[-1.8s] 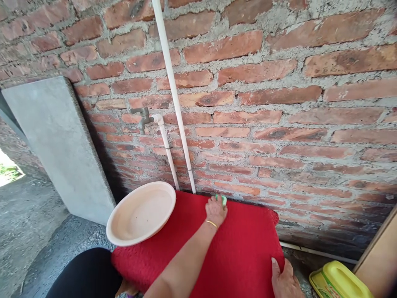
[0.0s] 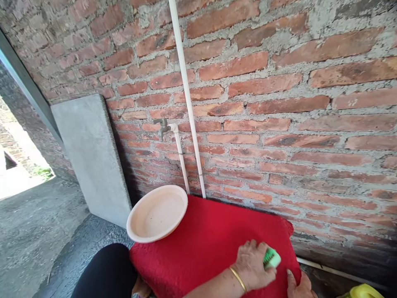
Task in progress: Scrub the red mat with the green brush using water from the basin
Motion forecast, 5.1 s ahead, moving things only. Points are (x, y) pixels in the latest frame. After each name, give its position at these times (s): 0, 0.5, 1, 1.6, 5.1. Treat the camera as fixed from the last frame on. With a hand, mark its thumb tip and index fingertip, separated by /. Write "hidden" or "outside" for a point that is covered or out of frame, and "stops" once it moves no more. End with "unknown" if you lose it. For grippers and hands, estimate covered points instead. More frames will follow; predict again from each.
green scrub brush: (270, 258) (201, 222) (267, 276) (237, 263) (248, 237)
left hand: (275, 272)/(266, 248) (200, 226)/(198, 215) (274, 297)/(266, 264) (239, 281)/(236, 254) (253, 251)/(247, 232)

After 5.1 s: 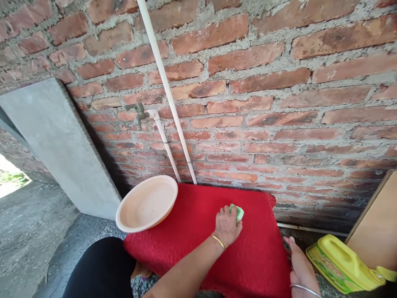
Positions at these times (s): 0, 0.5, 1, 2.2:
green scrub brush: (236, 213) (236, 198) (278, 218) (286, 265)
left hand: (241, 224)/(235, 209) (239, 203)/(234, 194) (281, 224)/(274, 212) (289, 279)/(281, 252)

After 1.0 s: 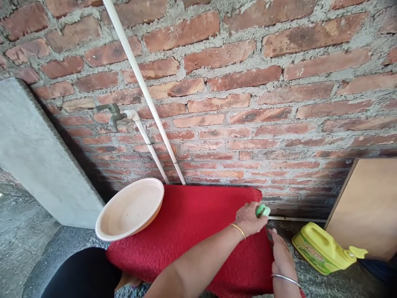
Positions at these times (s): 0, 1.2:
green scrub brush: (262, 211) (268, 256)
left hand: (265, 217)/(258, 206) (270, 268)/(264, 244)

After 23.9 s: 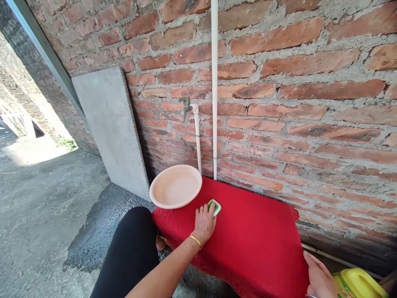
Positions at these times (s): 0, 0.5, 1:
green scrub brush: (214, 207) (215, 206) (208, 198)
left hand: (213, 217)/(214, 203) (216, 215)/(215, 203) (210, 203)/(208, 194)

